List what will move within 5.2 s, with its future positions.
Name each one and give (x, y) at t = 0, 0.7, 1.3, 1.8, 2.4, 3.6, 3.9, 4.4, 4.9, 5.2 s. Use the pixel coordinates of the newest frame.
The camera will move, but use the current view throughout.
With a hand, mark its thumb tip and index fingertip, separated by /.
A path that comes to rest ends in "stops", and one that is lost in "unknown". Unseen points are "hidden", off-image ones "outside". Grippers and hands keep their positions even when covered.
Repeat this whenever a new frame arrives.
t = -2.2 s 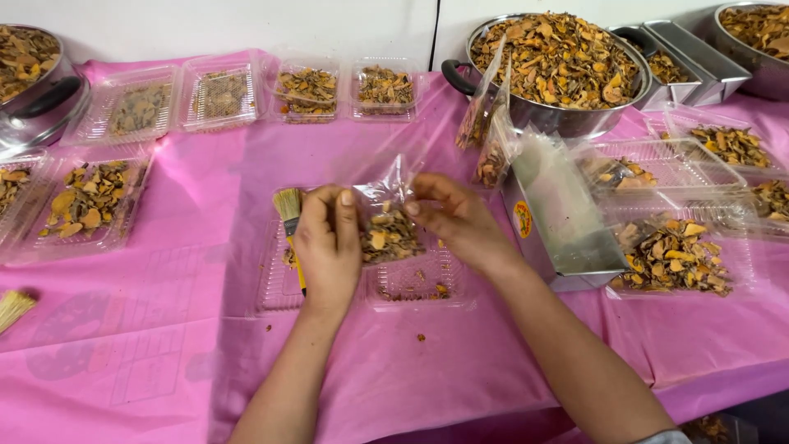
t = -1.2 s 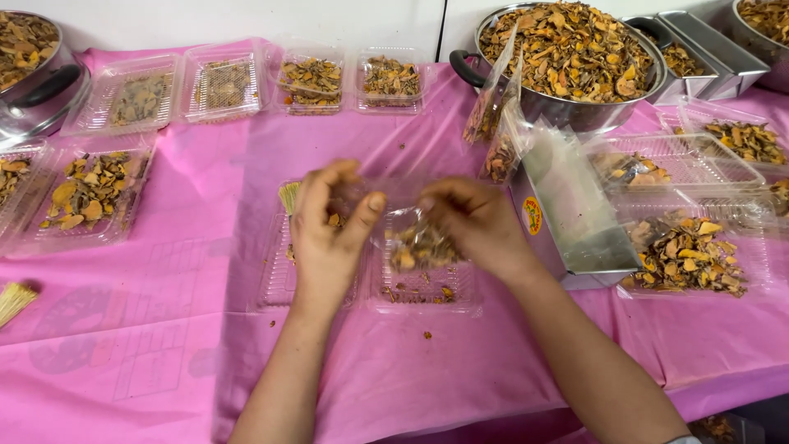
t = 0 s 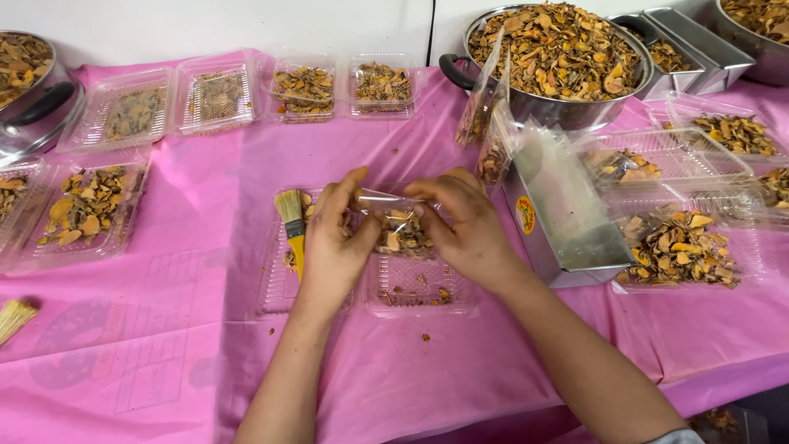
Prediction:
small clear plastic bag of dried slices: (399, 227) (401, 249) (453, 165) (449, 132) (450, 156) (463, 154) stops
open clear plastic clamshell container: (370, 259) (370, 259) (370, 259) (370, 259) (370, 259) (371, 249) (381, 240) (383, 242) (375, 249) (370, 255)
left hand: (377, 217)/(368, 178) (371, 209)/(375, 206) (338, 205)/(345, 190) (375, 225)/(386, 217) (380, 234)/(393, 227) (375, 252)/(370, 221) (375, 245)/(375, 229) (288, 211)/(281, 196) (329, 217)/(318, 195) (335, 223)/(338, 210)
right hand: (417, 206)/(407, 191) (429, 212)/(405, 213) (495, 147)/(464, 141) (450, 152)/(458, 148) (457, 146)/(459, 142) (602, 163)/(615, 160) (614, 153)/(636, 143) (501, 209)/(516, 188) (477, 233)/(450, 204) (461, 230)/(442, 204)

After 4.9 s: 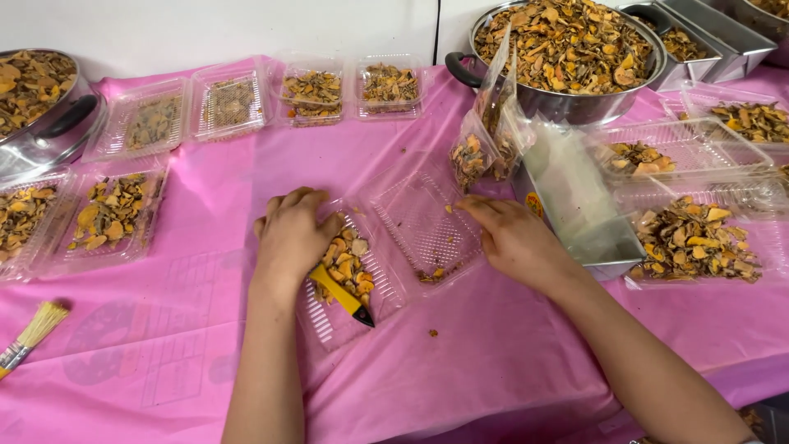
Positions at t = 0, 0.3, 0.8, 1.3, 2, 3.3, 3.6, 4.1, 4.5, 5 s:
open clear plastic clamshell container: (382, 249) (378, 255) (379, 257) (375, 258) (339, 247) (361, 246) stops
yellow-handled brush with black tip: (323, 276) (323, 276) (323, 276) (323, 276) (323, 276) (409, 169) (401, 192) (436, 185) (361, 207) (409, 187)
left hand: (337, 219)/(327, 198) (344, 224)/(346, 212) (350, 251)/(350, 237) (346, 218)/(352, 213) (289, 286)/(289, 262) (381, 356)/(381, 320) (406, 251)/(401, 242) (401, 231)/(398, 224) (381, 208)/(376, 185) (359, 199)/(374, 188)
right hand: (484, 232)/(457, 203) (468, 229)/(448, 203) (463, 238)/(450, 211) (465, 235)/(457, 214) (427, 263)/(406, 251) (455, 203)/(450, 187) (449, 192)/(452, 187) (477, 169)/(489, 168) (456, 206)/(462, 198) (493, 183)/(492, 176)

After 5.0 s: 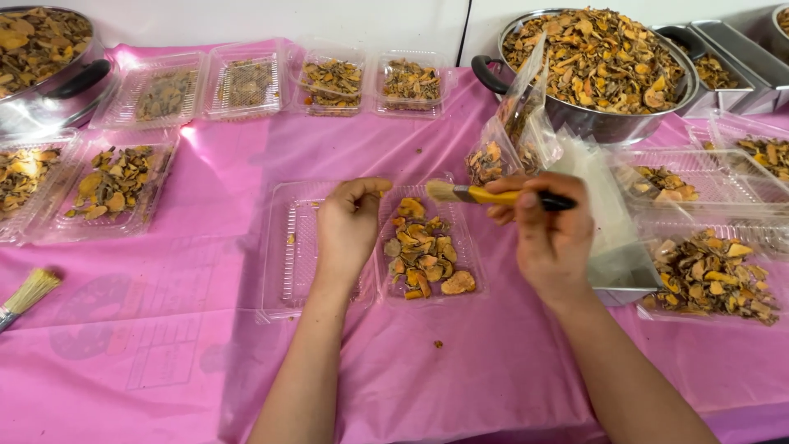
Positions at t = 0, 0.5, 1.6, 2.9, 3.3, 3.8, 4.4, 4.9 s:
yellow-handled brush with black tip: (491, 196) (496, 189) (466, 208) (468, 216) (459, 225) (477, 225) (478, 216) (458, 237)
elongated dried yellow slice: hidden hidden (393, 195) (315, 225) stops
left hand: (375, 194)/(392, 186) (410, 229)/(409, 226) (397, 191)/(406, 187) (393, 247)/(393, 239) (400, 214)/(406, 210) (395, 196)/(401, 184) (412, 259)/(402, 251) (398, 221)/(407, 220)
right hand: (523, 194)/(521, 186) (526, 180)/(526, 178) (503, 220)/(498, 205) (495, 218)/(495, 209) (491, 242)/(487, 224) (508, 243)/(504, 224) (506, 228)/(504, 214) (484, 254)/(482, 236)

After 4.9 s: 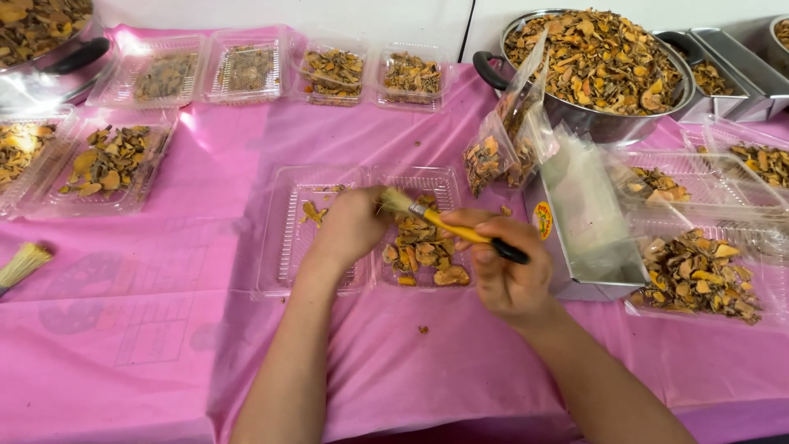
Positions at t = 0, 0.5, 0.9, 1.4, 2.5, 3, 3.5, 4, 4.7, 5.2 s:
yellow-handled brush with black tip: (449, 224) (466, 215) (465, 210) (469, 209) (459, 210) (461, 210) (432, 236) (457, 219) (463, 228) (448, 219)
curved dried orange slice: hidden hidden hidden hidden hidden hidden hidden hidden (386, 192) (373, 170)
left hand: (391, 211)/(400, 211) (354, 195)/(359, 175) (404, 233)/(403, 227) (407, 208)/(409, 202) (336, 217)/(338, 201) (389, 240)/(390, 238) (382, 213)/(386, 205) (406, 259)/(390, 246) (381, 199)/(389, 196) (373, 180)/(382, 178)
right hand: (473, 241)/(472, 224) (489, 225)/(489, 213) (487, 220)/(486, 209) (496, 231)/(491, 214) (481, 229)/(479, 214) (489, 234)/(486, 216) (450, 259)/(451, 240) (468, 237)/(469, 223) (490, 238)/(486, 224) (495, 226)/(493, 214)

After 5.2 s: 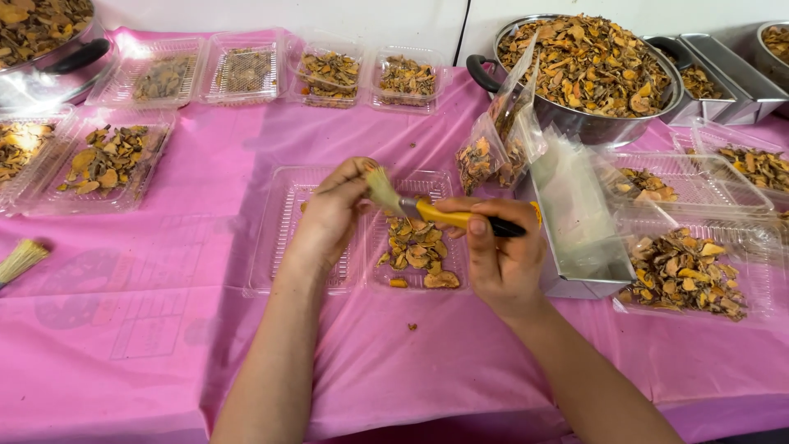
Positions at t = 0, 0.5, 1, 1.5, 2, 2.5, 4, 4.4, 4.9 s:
yellow-handled brush with black tip: (440, 213) (464, 204) (462, 217) (451, 217) (461, 209) (459, 210) (465, 206) (446, 222) (462, 208)
curved dried orange slice: (370, 169) (348, 190) stops
small dried yellow slice: hidden hidden (396, 198) (388, 181) (327, 196) stops
small dried yellow slice: hidden hidden hidden hidden hidden hidden (395, 201) (389, 191) (331, 207)
left hand: (369, 178)/(378, 176) (404, 238)/(398, 232) (385, 200)/(391, 198) (377, 178)/(393, 174) (407, 242)/(396, 236) (393, 206)/(401, 201) (395, 204)/(403, 195) (386, 191)/(392, 183) (411, 261)/(408, 255)
right hand: (485, 219)/(484, 208) (498, 211)/(492, 199) (478, 225)/(479, 214) (503, 205)/(495, 197) (498, 204)/(494, 198) (477, 224)/(477, 210) (490, 217)/(485, 203) (468, 211)/(460, 203) (484, 206)/(485, 199)

